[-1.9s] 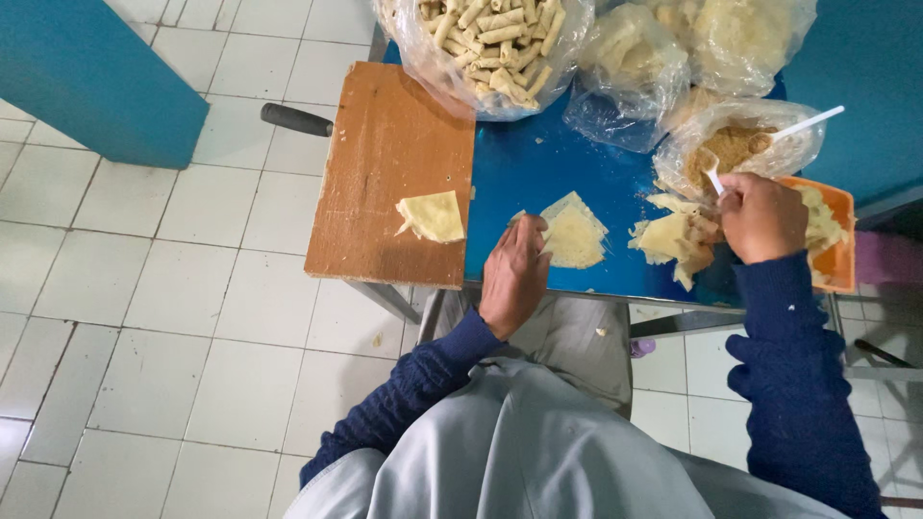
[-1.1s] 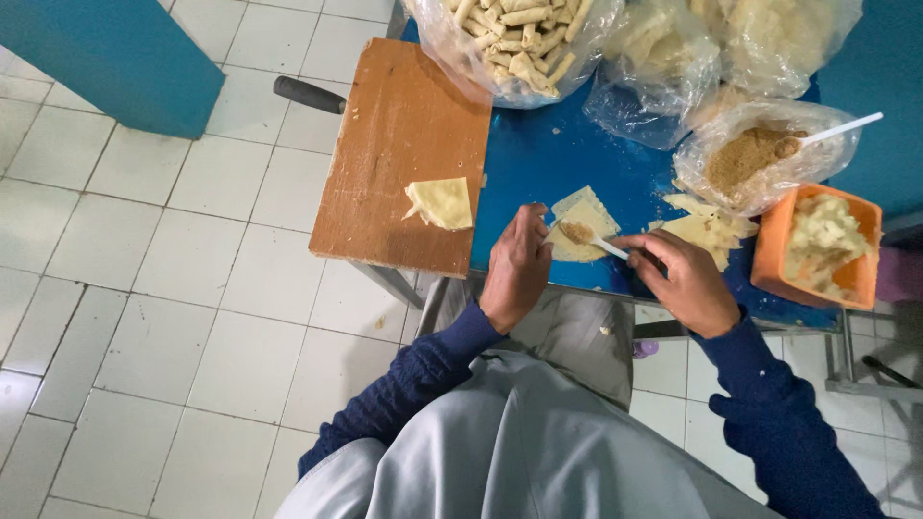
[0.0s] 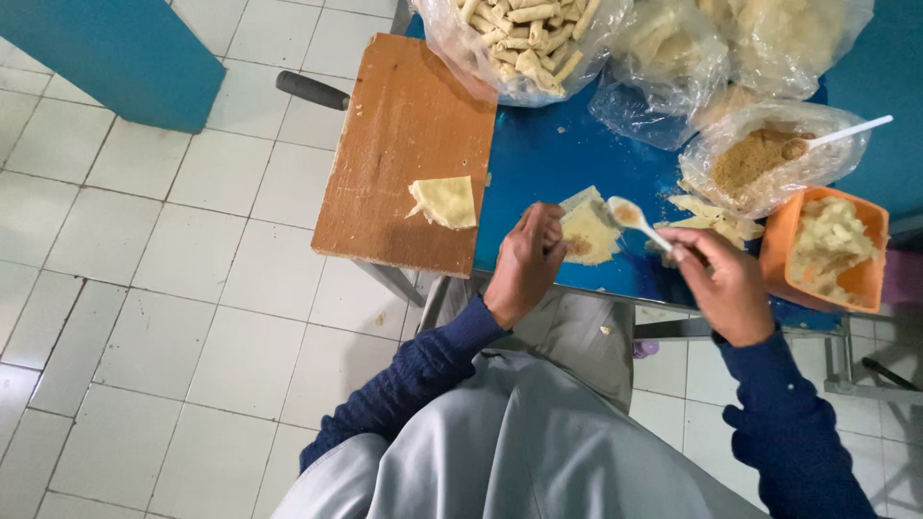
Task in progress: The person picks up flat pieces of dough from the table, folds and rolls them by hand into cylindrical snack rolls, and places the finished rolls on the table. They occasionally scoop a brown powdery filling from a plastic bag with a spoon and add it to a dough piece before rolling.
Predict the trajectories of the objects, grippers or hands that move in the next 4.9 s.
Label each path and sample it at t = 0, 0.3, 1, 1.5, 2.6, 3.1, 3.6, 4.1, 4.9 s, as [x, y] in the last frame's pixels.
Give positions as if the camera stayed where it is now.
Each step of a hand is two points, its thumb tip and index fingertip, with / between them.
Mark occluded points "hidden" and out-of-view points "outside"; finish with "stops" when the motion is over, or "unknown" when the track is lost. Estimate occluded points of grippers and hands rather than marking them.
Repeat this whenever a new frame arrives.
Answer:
small white plastic spoon: [643, 226] [777, 170] [749, 165] stops
thin dough wrapper: [588, 231] [588, 229] [586, 233] [585, 228] [586, 224] [584, 220] [583, 222] [580, 218] [589, 194]
left hand: [563, 244]/[560, 215] [564, 251]/[561, 230] [551, 248]/[559, 227] [566, 254]/[567, 229] [565, 251]/[566, 242] [565, 240]/[567, 235] [568, 237]/[566, 232] [569, 270]/[575, 243] [567, 276]/[572, 246]
right hand: [679, 252]/[666, 233] [790, 208]/[795, 195] [604, 259]/[615, 252] [595, 266]/[589, 240] [585, 247]/[583, 235] [583, 237]/[586, 232] [593, 244]/[587, 227] [589, 238]/[575, 207] [597, 197]/[591, 168]

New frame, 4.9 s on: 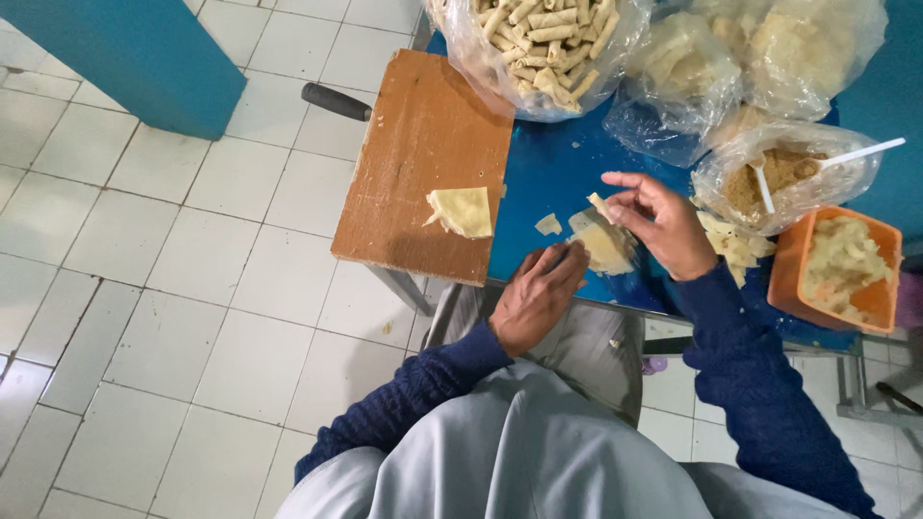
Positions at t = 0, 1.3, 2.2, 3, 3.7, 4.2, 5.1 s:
small white plastic spoon: [761, 183] [762, 180] [763, 197] [777, 191] [627, 262] [626, 262] [664, 257]
left hand: [580, 288]/[586, 258] [583, 252]/[568, 231] [576, 246]/[573, 240] [573, 252]/[574, 234] [584, 256]/[581, 246] [582, 251]/[584, 243] [582, 247]/[579, 246]
right hand: [610, 211]/[605, 182] [765, 193]/[773, 191] [791, 220]/[787, 214] [808, 221]/[805, 218] [663, 285]/[659, 276] [671, 286]/[662, 276] [707, 282]/[702, 275]

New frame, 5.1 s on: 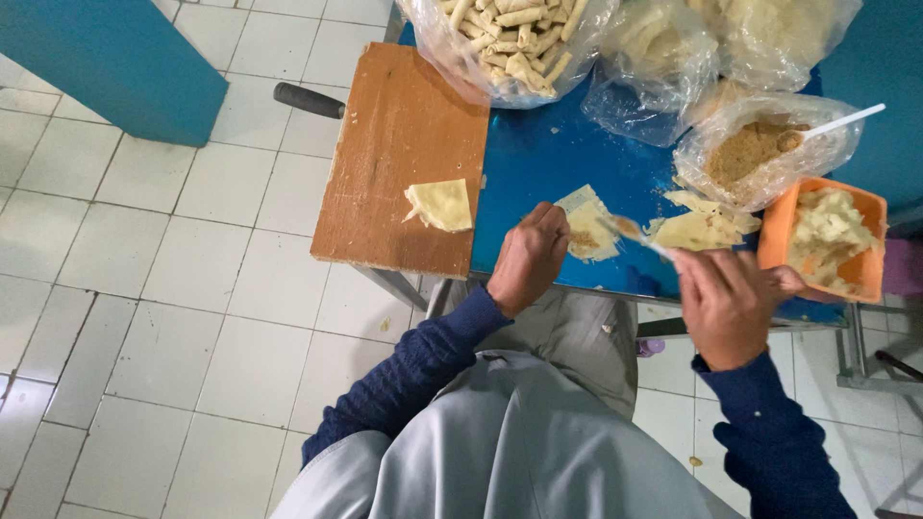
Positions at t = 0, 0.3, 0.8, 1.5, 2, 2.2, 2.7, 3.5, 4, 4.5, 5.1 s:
small white plastic spoon: [643, 238] [772, 154] [740, 159] stops
left hand: [562, 232]/[559, 232] [562, 238]/[558, 235] [562, 240]/[562, 235] [566, 243]/[565, 233] [570, 240]/[567, 232] [572, 242]/[568, 233] [576, 258]/[575, 236] [571, 236]/[575, 233] [569, 227]/[577, 226] [572, 223]/[574, 223] [576, 226]/[577, 219]
right hand: [689, 261]/[683, 254] [780, 201]/[779, 183] [610, 250]/[621, 250] [609, 244]/[614, 244] [611, 258]/[611, 236] [606, 254]/[609, 235] [605, 261]/[598, 248] [597, 241]/[594, 228] [594, 235]/[594, 229] [590, 234]/[593, 226] [602, 236]/[600, 219]

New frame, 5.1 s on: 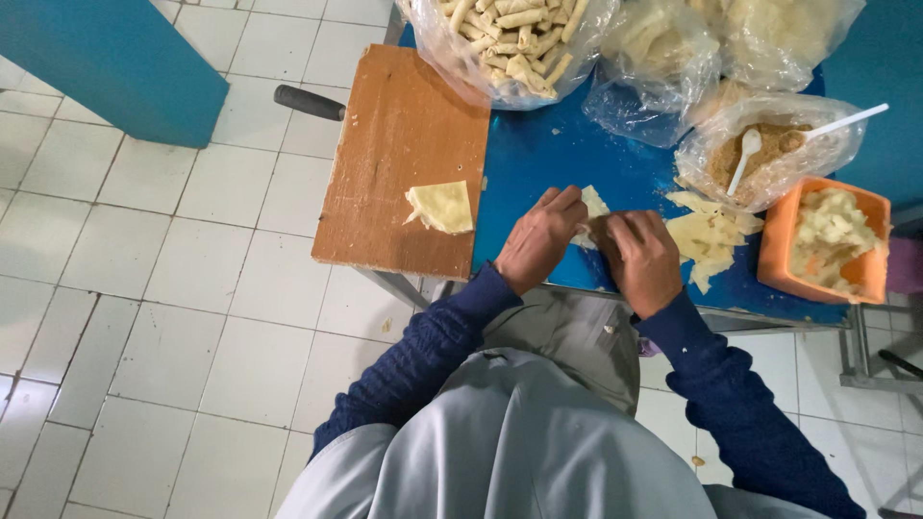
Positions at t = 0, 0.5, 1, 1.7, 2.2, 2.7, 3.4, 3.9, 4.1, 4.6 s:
small white plastic spoon: [744, 159] [744, 159] [744, 159] [744, 159] [744, 159] [745, 161] [745, 164] [749, 173] [660, 210] [610, 219]
thin dough wrapper: [593, 218] [583, 211] [581, 207] [615, 193] hidden hidden hidden hidden hidden hidden
left hand: [580, 228]/[580, 221] [557, 263]/[579, 234] [573, 262]/[579, 237] [570, 266]/[576, 237] [557, 266]/[581, 239] [551, 264]/[583, 241] [547, 257]/[581, 236] [556, 229]/[557, 209] [561, 229]/[549, 209] [565, 216]/[558, 197]
right hand: [606, 238]/[603, 221] [610, 225]/[594, 196] [589, 213]/[589, 204] [629, 188]/[611, 186] [748, 101]/[741, 96] [733, 161]/[752, 150] [766, 178]/[757, 174] [771, 197]/[773, 189] [690, 230]/[684, 213] [642, 235]/[630, 222]

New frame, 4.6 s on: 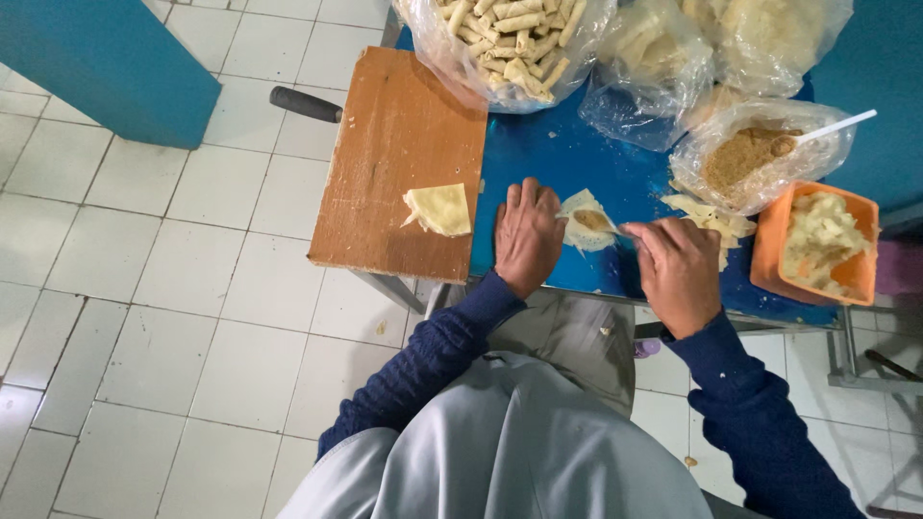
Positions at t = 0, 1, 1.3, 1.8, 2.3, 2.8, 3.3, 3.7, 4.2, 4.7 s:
small white plastic spoon: [606, 226] [766, 161] [752, 166] stops
left hand: [562, 222]/[555, 205] [556, 220]/[563, 186] [555, 222]/[557, 184] [557, 227]/[557, 190] [576, 231]/[568, 213] [577, 251]/[588, 225] [578, 255]/[586, 225] [575, 260]/[570, 223] [569, 229]/[574, 226] [572, 247]/[573, 229]
right hand: [637, 242]/[625, 230] [763, 198]/[782, 174] [613, 225]/[622, 223] [610, 226]/[615, 228] [609, 245]/[600, 230] [611, 257]/[613, 229] [612, 256]/[610, 228] [604, 242]/[601, 230] [593, 228]/[597, 221] [594, 241]/[590, 230]

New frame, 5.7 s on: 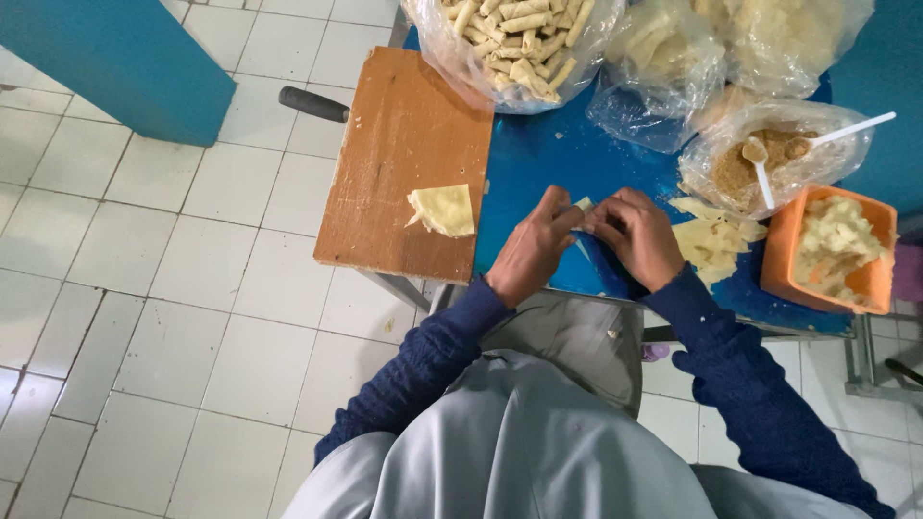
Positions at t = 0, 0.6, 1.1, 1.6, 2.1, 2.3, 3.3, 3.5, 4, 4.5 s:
thin dough wrapper: [583, 213] [582, 212] [582, 207] [586, 194] [594, 199] [583, 201] hidden hidden hidden hidden
stack of yellow dough sheets: [444, 209] [444, 209] [444, 209] [444, 209] [444, 209] [444, 209] [447, 205] [460, 207] [628, 198] [577, 216]
left hand: [570, 238]/[577, 220] [570, 216]/[576, 210] [572, 216]/[578, 202] [556, 208]/[572, 174] [544, 226]/[549, 187] [535, 237]/[541, 213] [431, 199]/[417, 184] [444, 197]/[437, 189] [546, 233]/[547, 208] [568, 215]/[570, 213]
right hand: [588, 226]/[598, 221] [583, 220]/[593, 213] [596, 217]/[596, 210] [600, 214]/[591, 192] [612, 203]/[594, 195] [598, 190]/[578, 188] [475, 227]/[465, 206] [504, 205]/[498, 172] [637, 206]/[637, 177] [595, 214]/[604, 185]

